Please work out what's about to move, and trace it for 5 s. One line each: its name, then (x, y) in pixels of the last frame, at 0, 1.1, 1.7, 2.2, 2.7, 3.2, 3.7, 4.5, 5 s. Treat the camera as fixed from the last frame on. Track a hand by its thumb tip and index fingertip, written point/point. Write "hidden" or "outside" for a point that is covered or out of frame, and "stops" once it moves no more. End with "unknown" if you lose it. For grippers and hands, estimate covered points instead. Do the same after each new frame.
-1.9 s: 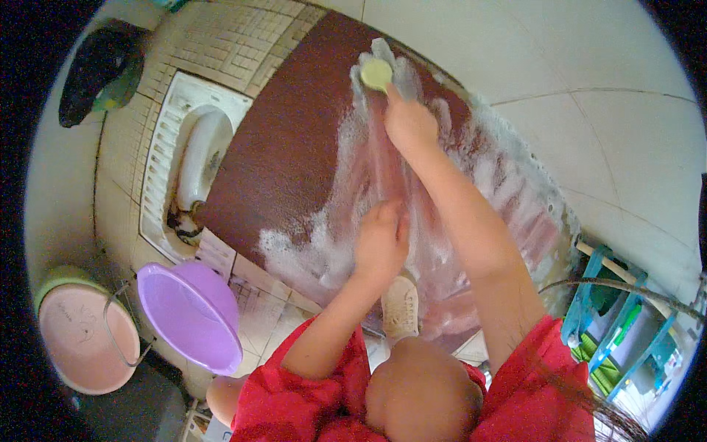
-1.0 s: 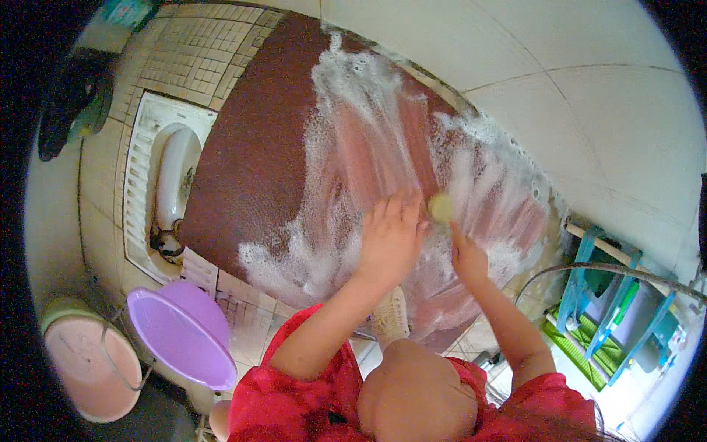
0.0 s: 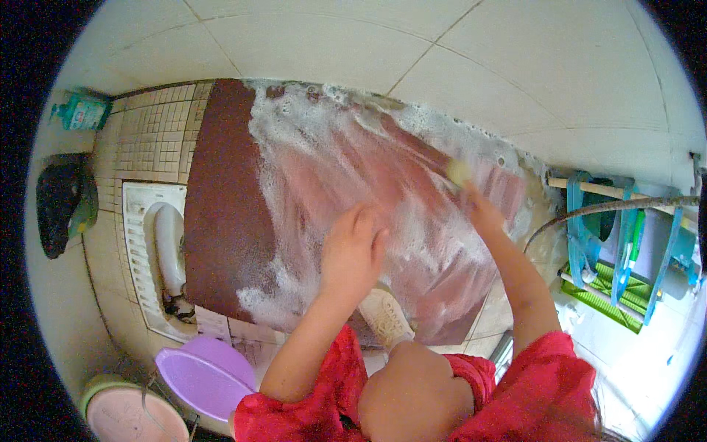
pale green long-handled scrub brush: (458, 173) (343, 134) (294, 146) (262, 165) (255, 226) (232, 201) (228, 172) (208, 213) (266, 243)
left hand: (381, 233)/(373, 208) (367, 221)/(354, 199) (340, 240)/(330, 217) (293, 253)/(277, 233) (280, 270)/(265, 259) (262, 274)/(245, 264) (263, 299)/(249, 292) (247, 312)/(235, 306) (290, 295)/(303, 292)
right hand: (472, 204)/(469, 183) (366, 170)/(360, 151) (321, 179)/(319, 165) (284, 203)/(281, 191) (287, 242)/(281, 231) (264, 216)/(259, 206) (254, 192)/(256, 184) (242, 208)/(231, 203) (275, 278)/(284, 271)

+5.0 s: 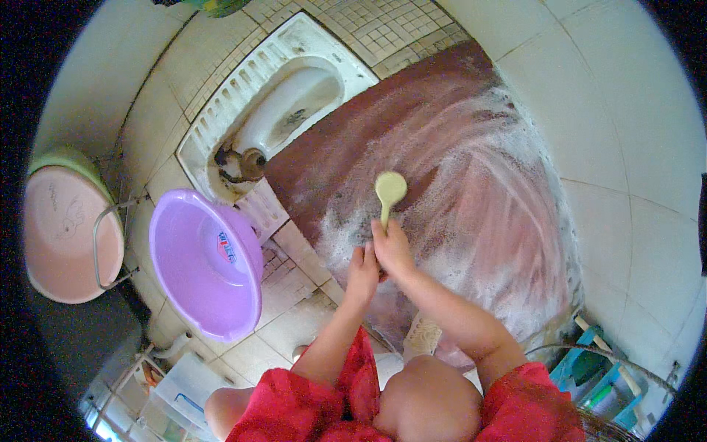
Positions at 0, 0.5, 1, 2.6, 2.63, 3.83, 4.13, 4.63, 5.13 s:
pale green long-handled scrub brush: (390, 190) (439, 120) (431, 190) (379, 240) (378, 259) (342, 257) (274, 153) (324, 167) (356, 208)
left hand: (371, 250)/(377, 255) (422, 164)/(412, 169) (427, 250)/(419, 229) (392, 292)/(385, 281) (390, 298)/(382, 288) (363, 292)/(359, 288) (299, 199)/(307, 204) (346, 219)/(345, 220) (368, 255)/(362, 251)
right hand: (375, 226)/(380, 225) (427, 131)/(420, 144) (426, 207)/(417, 218) (374, 255)/(375, 252) (373, 263)/(374, 257) (336, 264)/(338, 258) (279, 177)/(286, 185) (327, 185)/(332, 201) (354, 222)/(355, 222)

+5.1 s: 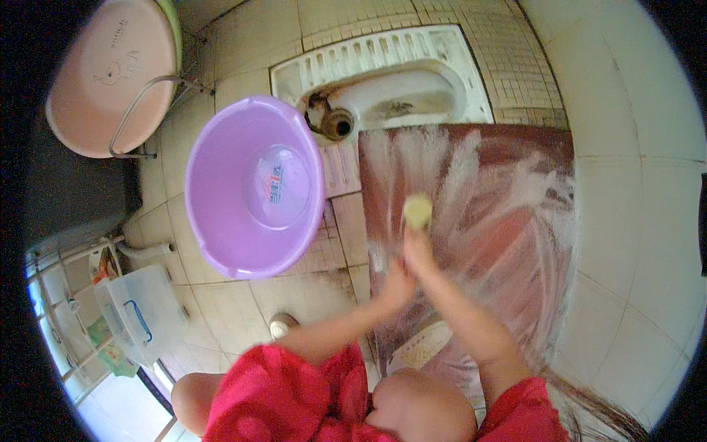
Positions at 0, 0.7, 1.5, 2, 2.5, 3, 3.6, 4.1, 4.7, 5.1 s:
pale green long-handled scrub brush: (416, 213) (392, 150) (451, 136) (443, 119) (462, 130) (450, 128) (464, 122) (433, 127) (477, 164) (376, 228)
left hand: (411, 259)/(403, 253) (399, 201)/(395, 207) (441, 187)/(433, 182) (424, 162)/(416, 164) (453, 172)/(452, 177) (438, 170)/(438, 176) (460, 157)/(461, 167) (432, 170)/(433, 174) (458, 215)/(452, 208) (383, 276)/(377, 269)
right hand: (409, 224)/(405, 225) (385, 173)/(381, 185) (435, 153)/(430, 160) (423, 134)/(417, 143) (439, 146)/(438, 155) (426, 143)/(423, 151) (442, 135)/(440, 141) (415, 143)/(411, 152) (453, 177)/(449, 188) (369, 239)/(372, 235)

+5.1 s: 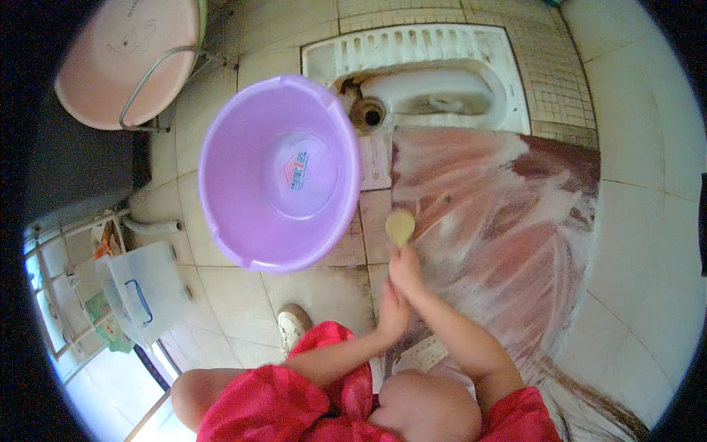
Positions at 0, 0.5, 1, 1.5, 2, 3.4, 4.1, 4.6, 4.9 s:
pale green long-handled scrub brush: (400, 228) (404, 228) (407, 209) (417, 148) (463, 163) (476, 249) (490, 188) (480, 210) (549, 133)
left hand: (404, 278)/(397, 270) (408, 273)/(400, 267) (408, 261)/(402, 256) (422, 209)/(415, 210) (448, 225)/(437, 225) (468, 291)/(461, 278) (482, 235)/(474, 223) (468, 243)/(458, 231) (523, 164)/(512, 159)
right hand: (391, 238)/(394, 234) (397, 238)/(397, 233) (397, 222)/(399, 213) (413, 172)/(408, 183) (449, 184)/(439, 192) (474, 242)/(469, 241) (481, 196)/(472, 200) (474, 209)/(466, 212) (530, 137)/(519, 140)

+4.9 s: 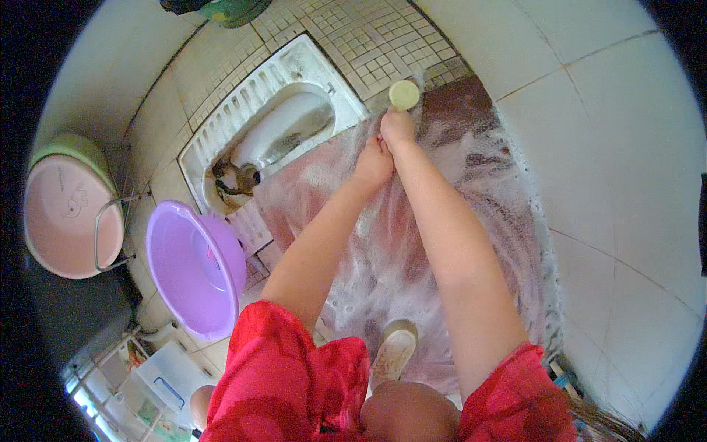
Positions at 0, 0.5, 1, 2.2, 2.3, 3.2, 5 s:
pale green long-handled scrub brush: (403, 96) (421, 204) (395, 198) (471, 201) (471, 230) (491, 121) (483, 222)
left hand: (383, 147)/(377, 147) (412, 281)/(412, 296) (394, 269)/(405, 275) (477, 279)/(473, 292) (480, 300)/(479, 316) (460, 248)/(458, 257) (359, 264)/(366, 267)
right hand: (387, 112)/(382, 121) (420, 215)/(411, 225) (396, 204)/(393, 213) (473, 213)/(466, 232) (476, 238)/(469, 255) (499, 140)/(498, 150) (487, 227)/(485, 229)

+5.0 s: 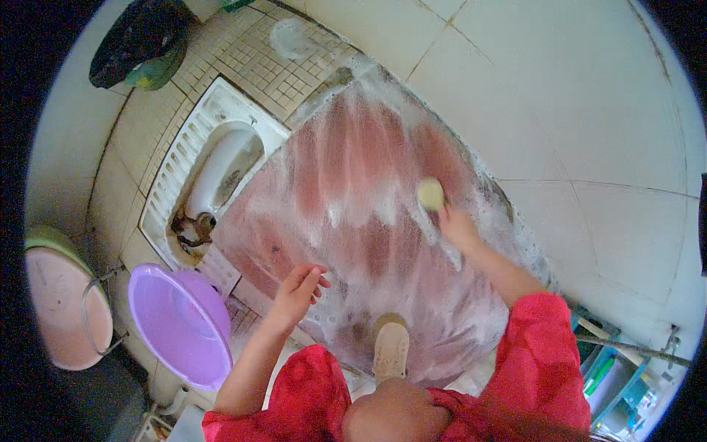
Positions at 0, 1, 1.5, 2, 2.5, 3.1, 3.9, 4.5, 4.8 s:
pale green long-handled scrub brush: (431, 197) (383, 100) (361, 104) (328, 123) (299, 138) (317, 203) (420, 118) (327, 144) (356, 108)
left hand: (318, 271)/(327, 271) (297, 255)/(306, 252) (295, 270)/(305, 269) (274, 289)/(282, 288) (268, 293)/(277, 289) (281, 290)/(291, 288) (299, 284)/(302, 285) (300, 291)/(295, 282) (287, 301)/(284, 293)
right hand: (436, 200)/(436, 203) (387, 119)/(391, 126) (353, 117)/(358, 132) (326, 143)/(332, 149) (317, 154)/(323, 161) (338, 204)/(348, 207) (401, 139)/(402, 147) (336, 173)/(337, 176) (359, 137)/(366, 138)

